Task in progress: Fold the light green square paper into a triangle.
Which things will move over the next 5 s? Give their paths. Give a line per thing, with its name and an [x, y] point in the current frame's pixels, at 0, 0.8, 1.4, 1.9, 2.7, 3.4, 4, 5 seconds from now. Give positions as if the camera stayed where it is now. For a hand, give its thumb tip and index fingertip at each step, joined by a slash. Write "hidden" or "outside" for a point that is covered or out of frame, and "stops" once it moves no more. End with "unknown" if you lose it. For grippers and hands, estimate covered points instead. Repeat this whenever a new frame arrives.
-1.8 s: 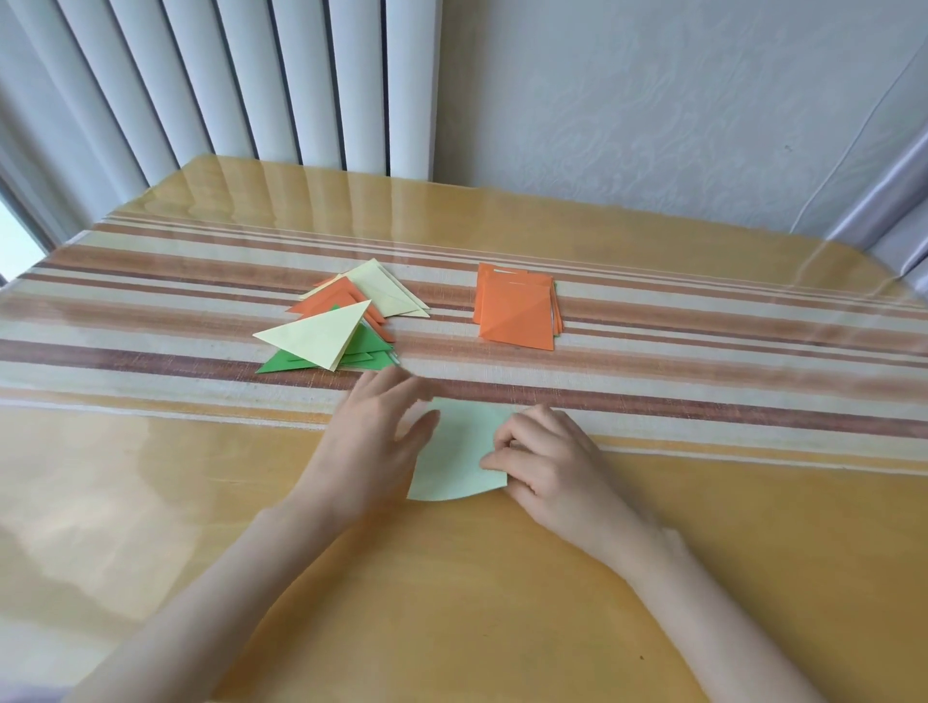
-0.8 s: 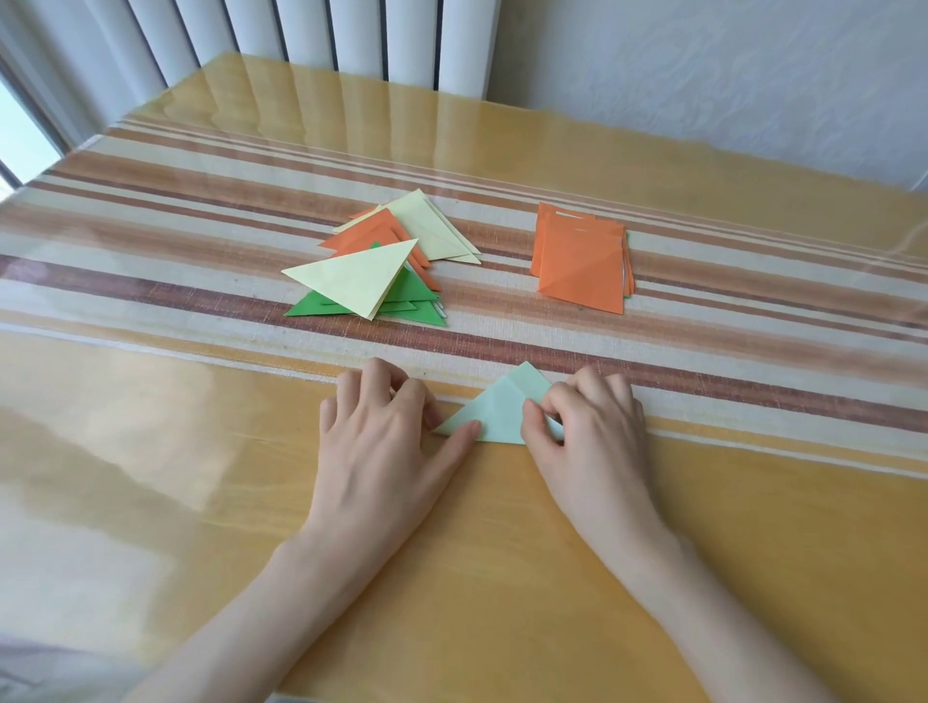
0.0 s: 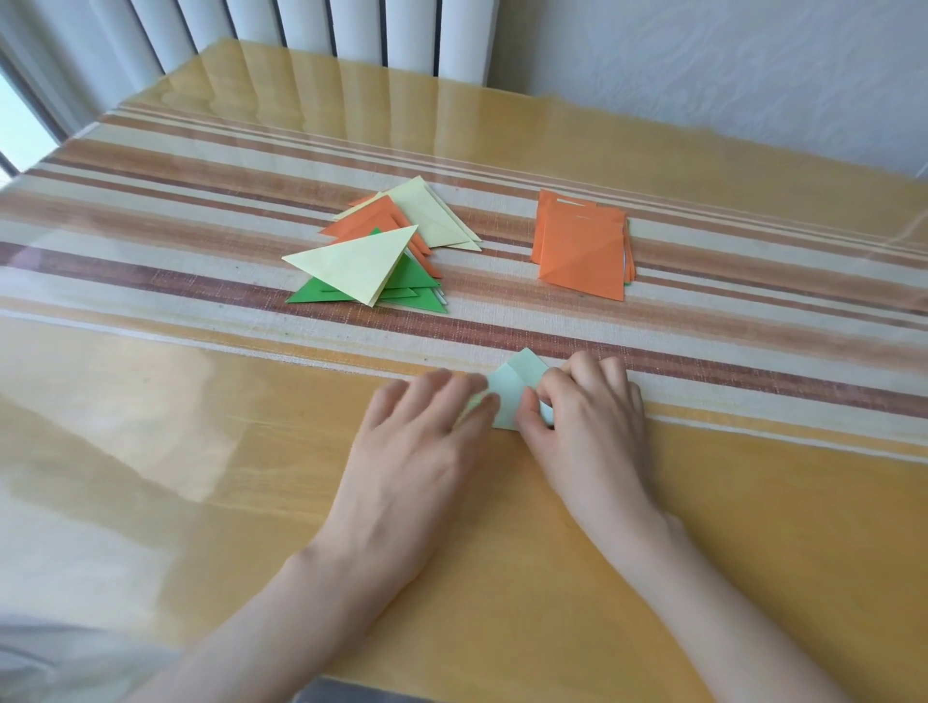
light green square paper: [513, 388] [529, 401] [513, 393] [520, 404] [534, 395] [508, 403] [505, 404] [523, 409]
left hand: [468, 430]/[478, 394] [491, 479]/[479, 428] [459, 467]/[450, 426] [490, 374]/[476, 362] [533, 398]/[557, 332] [490, 376]/[496, 327] [482, 380]/[472, 381] [475, 421]/[491, 396]
right hand: [537, 391]/[551, 414] [672, 490]/[603, 426] [588, 467]/[537, 409] [594, 425]/[556, 391] [549, 413]/[567, 375] [572, 434]/[550, 384] [562, 416]/[540, 400] [585, 465]/[558, 411]

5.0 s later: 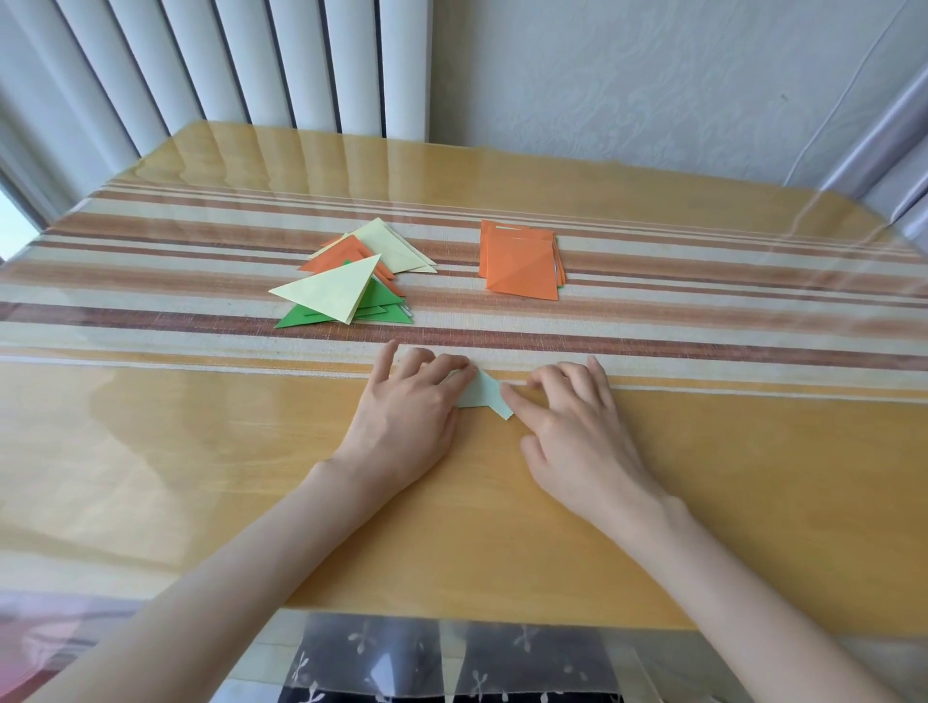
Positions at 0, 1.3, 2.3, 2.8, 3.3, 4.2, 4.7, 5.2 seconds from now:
light green square paper: [483, 391] [487, 388] [485, 369] [485, 371] [486, 373] [482, 383] [455, 367] [456, 361]
left hand: [444, 403]/[457, 386] [452, 414]/[459, 395] [459, 435]/[483, 425] [457, 441]/[486, 419] [463, 451]/[484, 433] [487, 334]/[460, 360] [460, 430]/[455, 424] [463, 409]/[451, 420]
right hand: [538, 428]/[513, 391] [549, 422]/[502, 390] [499, 402]/[511, 404] [499, 402]/[510, 406] [523, 398]/[511, 378] [500, 415]/[500, 397] [494, 395]/[487, 394] [482, 391]/[477, 392]

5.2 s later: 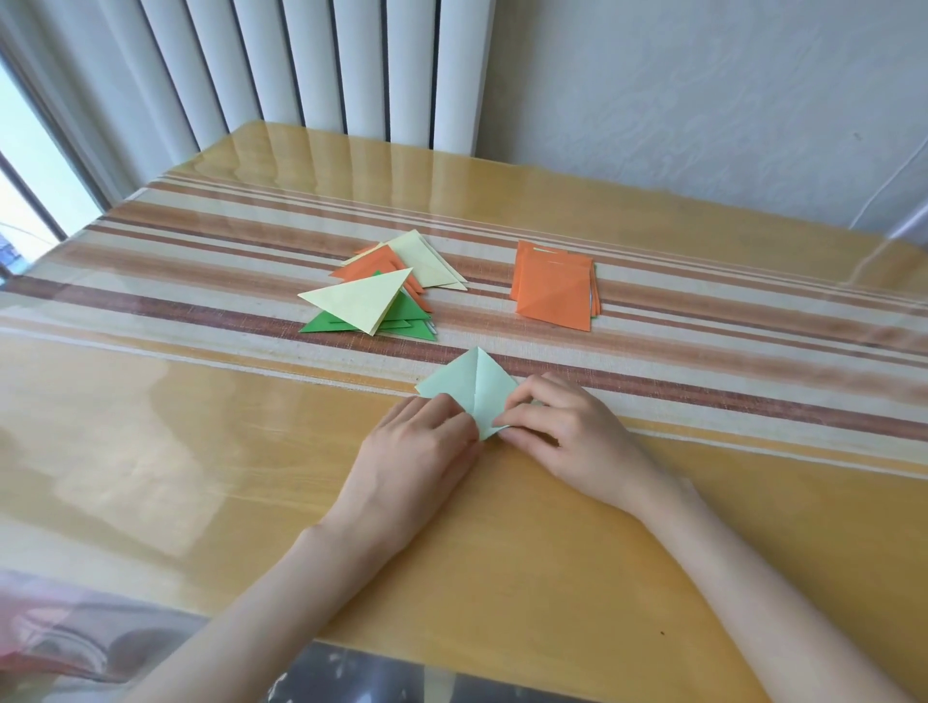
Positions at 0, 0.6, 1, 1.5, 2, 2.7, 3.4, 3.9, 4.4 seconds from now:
light green square paper: [476, 387] [470, 392] [477, 391] [483, 397] [475, 396] [514, 427] [524, 442] [501, 371] [505, 374]
left hand: [476, 439]/[463, 447] [468, 436]/[446, 442] [461, 451]/[463, 448] [467, 460]/[477, 458] [475, 439]/[449, 353] [457, 422]/[486, 405] [511, 473]/[502, 427] [468, 383]/[469, 399] [474, 383]/[480, 382]
right hand: [500, 422]/[494, 420] [466, 417]/[478, 411] [471, 420]/[499, 386] [531, 400]/[525, 369] [473, 397]/[459, 339] [548, 403]/[519, 404] [583, 443]/[522, 411] [561, 400]/[560, 411] [521, 390]/[503, 384]

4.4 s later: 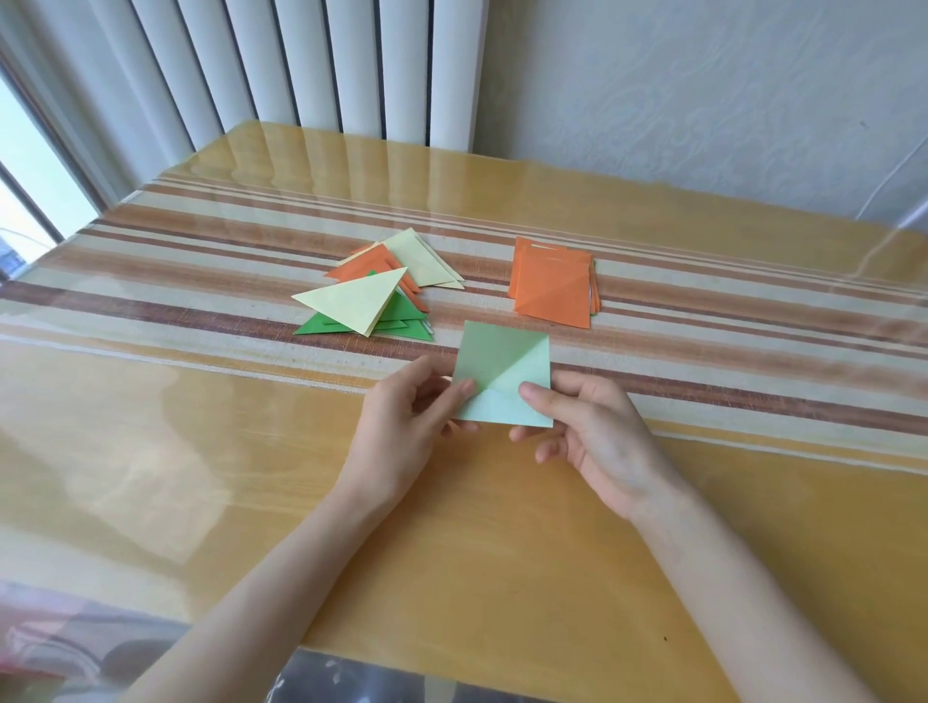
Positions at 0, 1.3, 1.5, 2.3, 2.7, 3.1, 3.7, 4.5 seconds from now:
light green square paper: [502, 374] [493, 364] [492, 363] [510, 396] [509, 403] [501, 400] [501, 395] [377, 344]
left hand: [470, 384]/[476, 383] [474, 405]/[479, 391] [478, 408]/[480, 391] [486, 423]/[486, 415] [467, 403]/[486, 397] [466, 395]/[459, 376] [472, 390]/[459, 365] [341, 317]/[345, 320]
right hand: [518, 390]/[500, 384] [503, 389]/[498, 392] [494, 400]/[495, 395] [525, 369]/[528, 355] [529, 397]/[517, 388] [526, 373]/[531, 355] [529, 363]/[506, 375] [410, 324]/[407, 329]

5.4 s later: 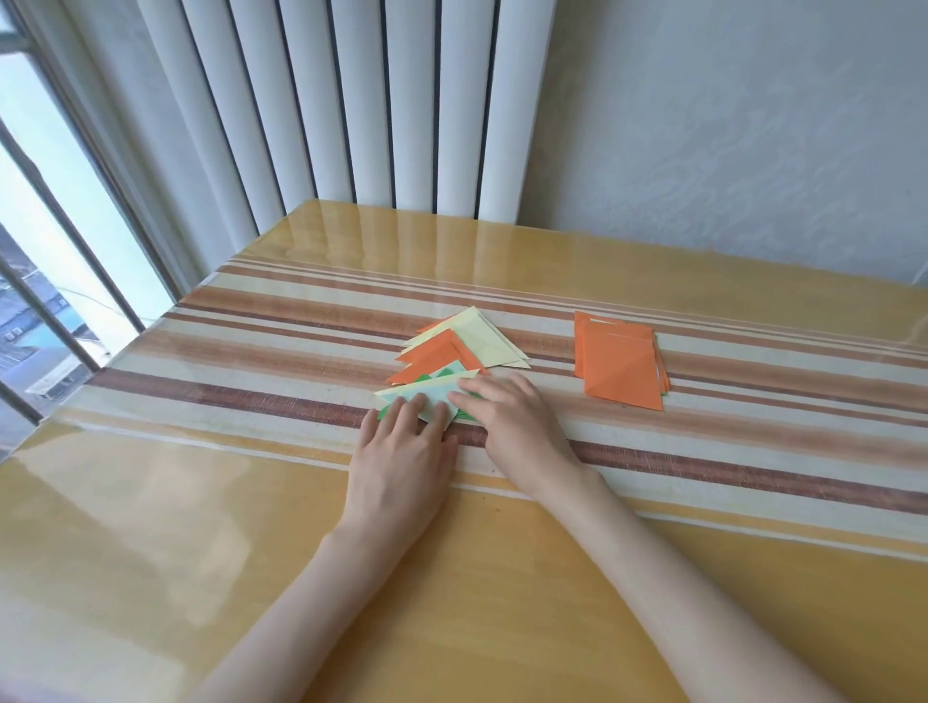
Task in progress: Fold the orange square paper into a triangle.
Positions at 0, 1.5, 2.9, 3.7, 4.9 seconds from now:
orange square paper: [622, 362] [612, 489] [582, 492] [583, 490] [574, 490]
left hand: [445, 438]/[433, 428] [610, 562]/[593, 510] [555, 526]/[572, 519] [555, 575]/[561, 534] [566, 511]/[516, 492]
right hand: [503, 415]/[452, 389] [627, 493]/[649, 457] [619, 476]/[636, 480] [760, 578]/[674, 512] [597, 511]/[606, 458]

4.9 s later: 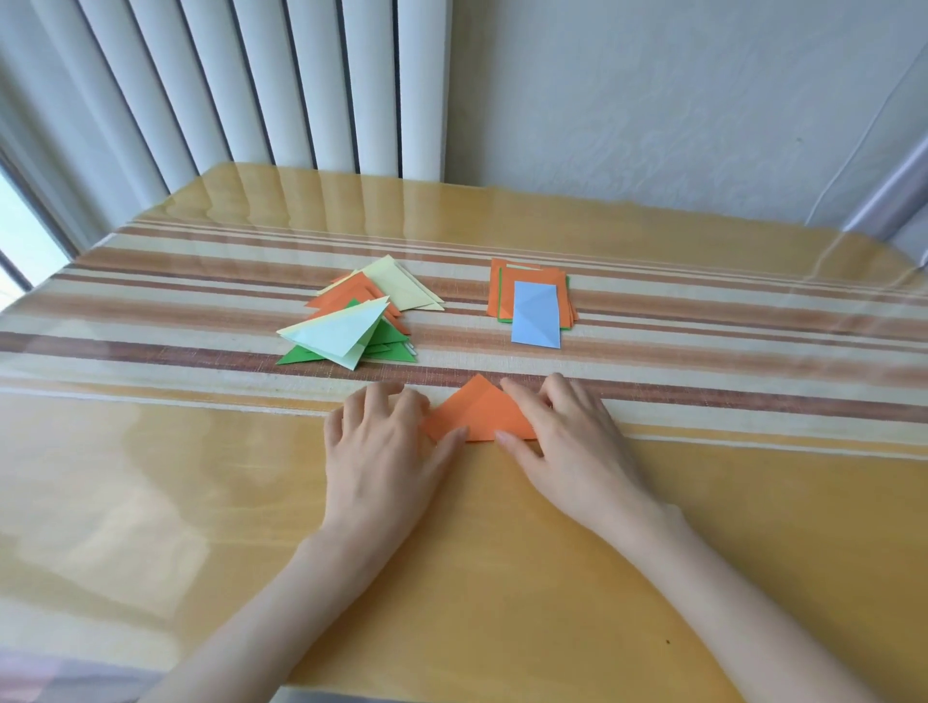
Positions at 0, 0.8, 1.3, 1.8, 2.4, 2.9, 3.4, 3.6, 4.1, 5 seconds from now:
orange square paper: [481, 413] [478, 456] [469, 462] [469, 466] [468, 468] [475, 467] [482, 469] [481, 473] [478, 470] [473, 467]
left hand: [464, 425]/[425, 418] [464, 419]/[448, 384] [444, 453]/[431, 445] [446, 456]/[428, 438] [446, 450]/[422, 427] [453, 418]/[423, 414] [432, 419]/[445, 420] [430, 425]/[435, 432] [385, 442]/[434, 431] [412, 476]/[445, 453]
right hand: [500, 427]/[509, 380] [474, 414]/[474, 396] [447, 406]/[443, 389] [449, 404]/[445, 408] [493, 412]/[449, 403] [484, 447]/[502, 425] [501, 441]/[499, 436] [512, 446]/[495, 445] [523, 488]/[482, 430] [460, 496]/[473, 467]

